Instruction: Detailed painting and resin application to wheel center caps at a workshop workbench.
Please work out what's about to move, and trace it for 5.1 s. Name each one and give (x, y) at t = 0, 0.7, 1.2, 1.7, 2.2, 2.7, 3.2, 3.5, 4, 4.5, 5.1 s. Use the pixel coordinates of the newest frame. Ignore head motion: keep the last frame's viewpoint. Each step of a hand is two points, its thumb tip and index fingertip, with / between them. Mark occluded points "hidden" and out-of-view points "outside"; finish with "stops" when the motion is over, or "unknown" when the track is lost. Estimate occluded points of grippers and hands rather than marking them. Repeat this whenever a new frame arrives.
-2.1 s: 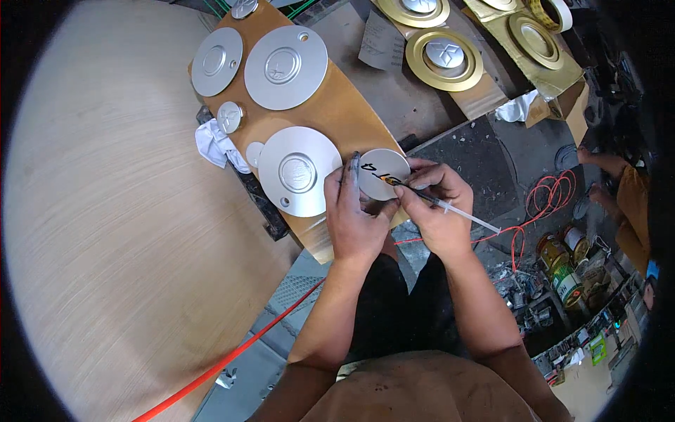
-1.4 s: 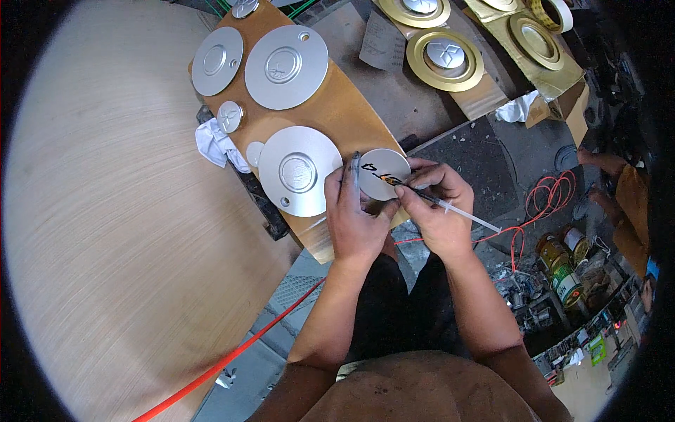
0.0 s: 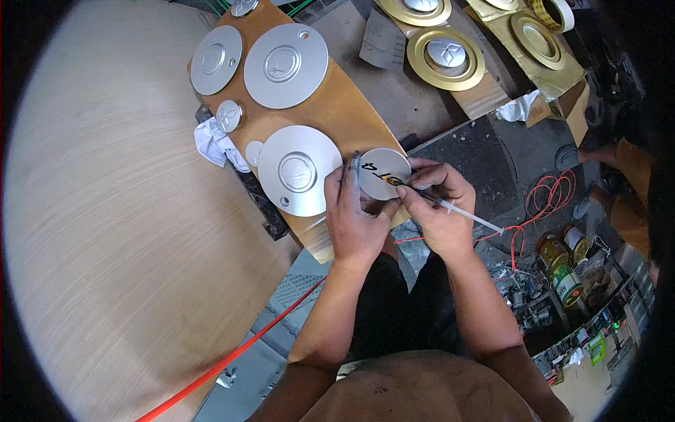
silver center cap with black GT4 lettering: (384, 174) (384, 174) (382, 172) (382, 170) (379, 162) (351, 123) stops
syringe of black paint: (443, 204) (443, 203) (483, 206) (524, 243) (547, 231) (562, 246) (532, 251) (527, 273) (520, 267) (552, 241) (564, 237)
left hand: (393, 201)/(354, 157) (390, 200)/(353, 157) (397, 200)/(347, 153) (396, 196)/(335, 154) (384, 187)/(337, 145) (421, 204)/(398, 185) (418, 301)/(411, 280) (390, 291)/(391, 289) (389, 300)/(393, 283) (405, 263)/(404, 249) (393, 176)/(385, 169)
right hand: (400, 192)/(415, 188) (400, 193)/(415, 188) (451, 193)/(465, 195) (503, 226)/(511, 231) (529, 217)/(534, 223) (548, 230)/(551, 236) (515, 239)/(520, 242) (516, 267)/(520, 268) (507, 265)/(507, 265) (540, 240)/(538, 239) (551, 234)/(548, 233)

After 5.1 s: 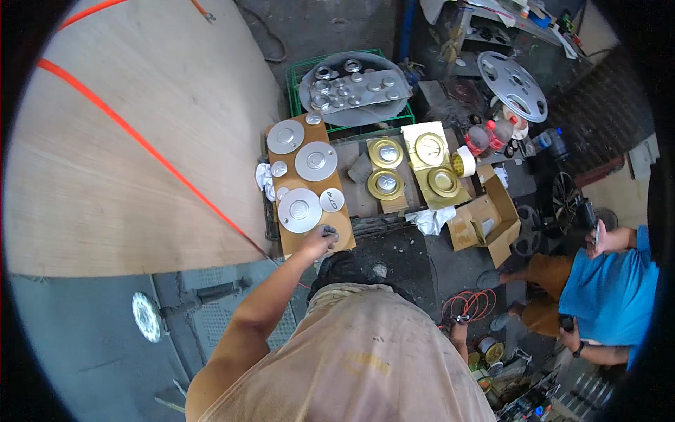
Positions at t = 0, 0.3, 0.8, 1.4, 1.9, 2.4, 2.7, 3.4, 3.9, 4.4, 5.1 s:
syringe of black paint: (462, 320) (433, 334) (400, 332) (405, 347) (429, 342) hidden hidden hidden hidden hidden (431, 316)
silver center cap with unpainted lettering: (598, 234) (598, 234) (598, 234) (598, 234) (598, 234) (598, 234) (598, 234) (578, 235) (527, 275) (403, 339) (332, 236)
left hand: (335, 236)/(332, 234) (327, 226)/(327, 224) (316, 274)/(316, 271) (348, 265)/(348, 265) (438, 267)/(436, 260) (553, 236)/(551, 233) (571, 215)/(565, 214) (567, 220)/(568, 211) (514, 277)/(525, 258) (390, 342)/(409, 331) (333, 233)/(339, 229)
right hand: (450, 317)/(448, 317) (423, 332)/(422, 332) (396, 331)/(395, 330) (402, 348)/(400, 342) (425, 344)/(423, 340) (425, 365)/(423, 363) (428, 374)/(425, 372) (438, 364)/(436, 363) (451, 345)/(449, 344) (447, 328)/(445, 327) (419, 317)/(419, 314)

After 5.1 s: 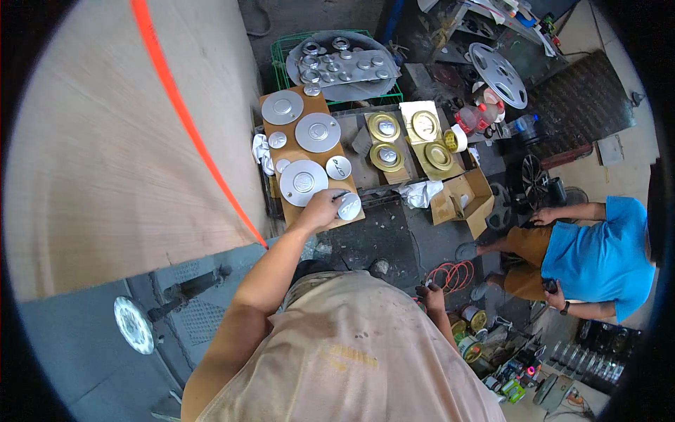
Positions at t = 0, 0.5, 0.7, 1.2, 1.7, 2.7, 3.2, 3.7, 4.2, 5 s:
syringe of black paint: (431, 287) (429, 309) (435, 305) (436, 286) (434, 262) (411, 260) (405, 259) (409, 259) (407, 253) (417, 258)
silver center cap with unpainted lettering: (348, 206) (343, 200) (343, 200) (343, 200) (343, 200) (344, 202) (345, 201) (355, 212) (358, 229) (372, 232)
left hand: (346, 203)/(349, 200) (332, 197)/(324, 182) (347, 212)/(330, 186) (342, 249)/(335, 228) (378, 264)/(375, 256) (338, 218)/(340, 182) (343, 218)/(341, 184) (357, 233)/(350, 192) (362, 256)/(352, 204) (360, 256)/(356, 198)
right hand: (420, 288)/(419, 286) (424, 307)/(423, 307) (427, 302)/(427, 301) (428, 287)/(425, 283) (418, 266)/(414, 261) (391, 261)/(390, 258) (387, 261)/(385, 257) (389, 251)/(387, 242) (376, 251)/(384, 220) (384, 253)/(395, 225)

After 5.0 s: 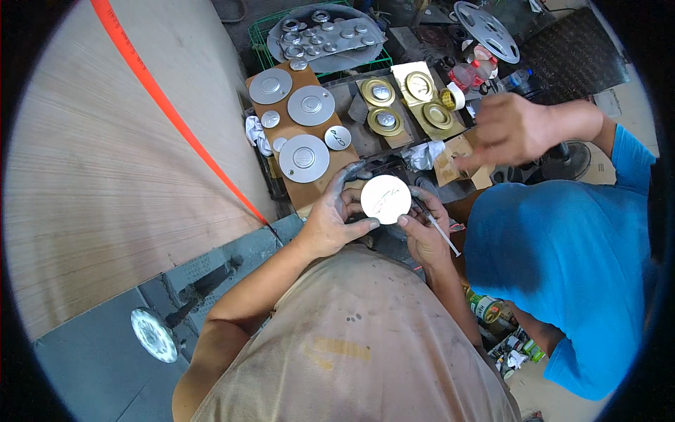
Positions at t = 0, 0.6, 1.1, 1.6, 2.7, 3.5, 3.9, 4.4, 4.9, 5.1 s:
syringe of black paint: (433, 222) (434, 221) (438, 227) (433, 220) (436, 226) (435, 225) (391, 210) (349, 181) (341, 176) (343, 175)
silver center cap with unpainted lettering: (385, 199) (384, 200) (383, 199) (383, 198) (391, 197) (391, 197) (337, 228) (316, 226) (311, 237) (311, 239)
left hand: (375, 226)/(363, 166) (368, 217)/(367, 185) (363, 207)/(367, 184) (365, 208)/(367, 185) (377, 211)/(378, 182) (370, 197)/(382, 186) (340, 210)/(346, 210) (311, 217)/(319, 206) (305, 218)/(311, 216) (307, 225)/(314, 221)
right hand: (399, 220)/(407, 189) (398, 222)/(406, 186) (394, 223)/(400, 198) (398, 218)/(405, 189) (401, 218)/(411, 189) (399, 220)/(411, 190) (389, 208)/(391, 182) (357, 178)/(357, 168) (360, 180)/(357, 163) (361, 184)/(361, 164)

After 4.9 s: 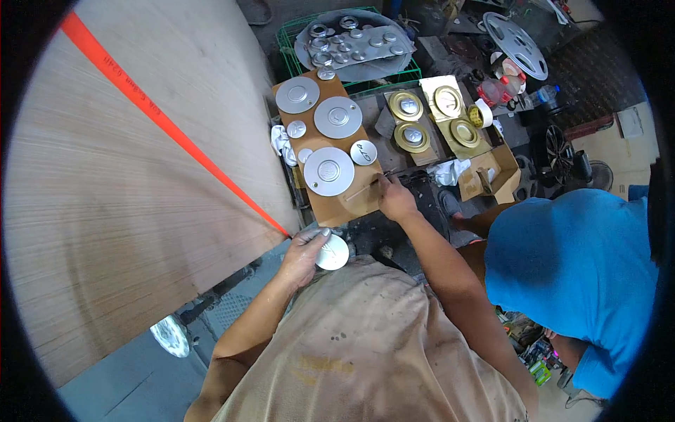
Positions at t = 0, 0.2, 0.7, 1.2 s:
silver center cap with unpainted lettering: (331, 252) (331, 254) (322, 253) (309, 266)
left hand: (327, 233)/(333, 230) (329, 240)/(336, 236) (310, 238)/(323, 235) (304, 257)/(312, 248)
right hand: (383, 195)/(382, 178) (384, 200)/(386, 180) (346, 229)/(343, 221) (311, 204)/(316, 202)

